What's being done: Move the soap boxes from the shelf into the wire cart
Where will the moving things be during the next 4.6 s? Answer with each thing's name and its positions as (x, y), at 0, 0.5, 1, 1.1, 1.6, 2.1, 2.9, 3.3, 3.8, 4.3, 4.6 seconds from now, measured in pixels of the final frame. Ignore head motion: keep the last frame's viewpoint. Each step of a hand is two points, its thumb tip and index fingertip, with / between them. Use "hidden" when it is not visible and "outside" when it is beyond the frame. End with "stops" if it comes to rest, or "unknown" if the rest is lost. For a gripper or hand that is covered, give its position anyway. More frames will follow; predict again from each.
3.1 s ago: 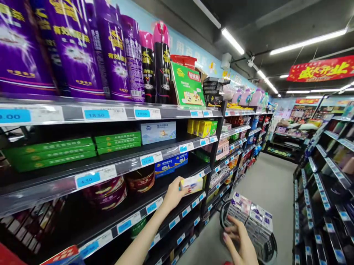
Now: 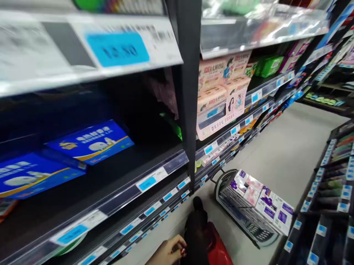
pink Lux soap box: hidden hidden (207, 161) (207, 161) (207, 161) (207, 156) (217, 232) (218, 236) (220, 218) (232, 235) (249, 213)
left hand: (184, 251)/(187, 248) (195, 233)/(196, 233) (209, 245)/(208, 240) (216, 254)/(217, 249) (213, 251)/(214, 244) unknown

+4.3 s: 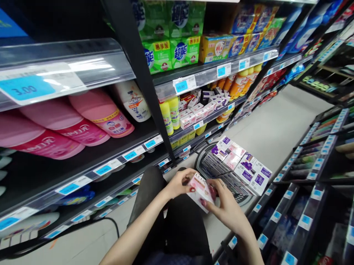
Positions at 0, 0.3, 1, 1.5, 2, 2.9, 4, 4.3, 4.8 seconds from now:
pink Lux soap box: (200, 192) (225, 172) (228, 141) (227, 141) (227, 142) (226, 141) (229, 140) stops
pink Lux soap box: (188, 121) (188, 121) (188, 121) (188, 121) (188, 121) (188, 121) (187, 120) (188, 117) (183, 175)
left hand: (196, 190)/(199, 175) (192, 190)/(192, 176) (158, 197)/(156, 181) (158, 197)/(157, 181) (158, 197)/(157, 181) (158, 197)/(157, 181) (158, 198)/(157, 180) (158, 198)/(156, 180) (155, 168)/(190, 169)
right hand: (203, 200)/(205, 184) (228, 183)/(228, 166) (229, 145)/(233, 138) (229, 146)/(233, 138) (228, 146)/(233, 137) (229, 145)/(233, 137) (191, 118)/(185, 113) (194, 117)/(189, 113) (185, 165)/(180, 161)

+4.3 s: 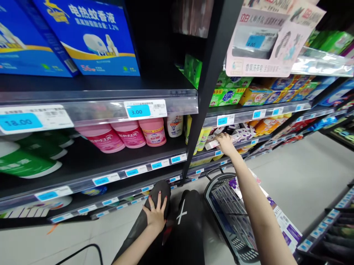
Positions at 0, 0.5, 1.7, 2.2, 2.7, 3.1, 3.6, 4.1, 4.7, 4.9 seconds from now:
pink Lux soap box: (213, 144) (208, 203) (215, 220) (212, 225) (240, 190) (240, 182) stops
left hand: (163, 219)/(166, 197) (188, 190)/(216, 200) (218, 249)/(209, 195) (214, 253)/(211, 201) (193, 222)/(196, 201) (164, 207)/(164, 190) stops
right hand: (219, 145)/(215, 140) (214, 195)/(206, 188) (227, 257)/(222, 207) outside/(221, 205) (233, 200)/(246, 186) (234, 189)/(247, 179) (235, 188)/(241, 182) stops

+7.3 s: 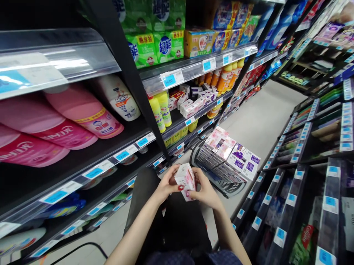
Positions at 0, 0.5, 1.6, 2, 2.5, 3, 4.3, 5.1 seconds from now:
pink Lux soap box: (186, 181) hidden (221, 150) (221, 149) (221, 149) (224, 147) stops
pink Lux soap box: (190, 111) (190, 111) (190, 111) (190, 111) (190, 111) (190, 111) (197, 109) (214, 159)
left hand: (183, 188)/(184, 167) (177, 172)/(179, 166) unknown

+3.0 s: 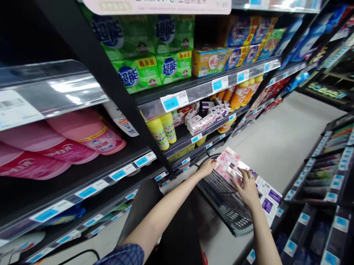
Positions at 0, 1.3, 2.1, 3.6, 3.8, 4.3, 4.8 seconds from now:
pink Lux soap box: (197, 127) (203, 130) (215, 210) (245, 166) (242, 165) (242, 167) (244, 167)
left hand: (215, 161)/(215, 161) (198, 137)/(198, 129) (209, 219)/(210, 186) (214, 164)/(211, 159) unknown
right hand: (233, 178)/(237, 168) (250, 225)/(250, 217) (230, 199)/(226, 188) (243, 173)/(248, 158) (240, 173)/(245, 158) (241, 169)/(244, 159) (249, 164)/(252, 158)

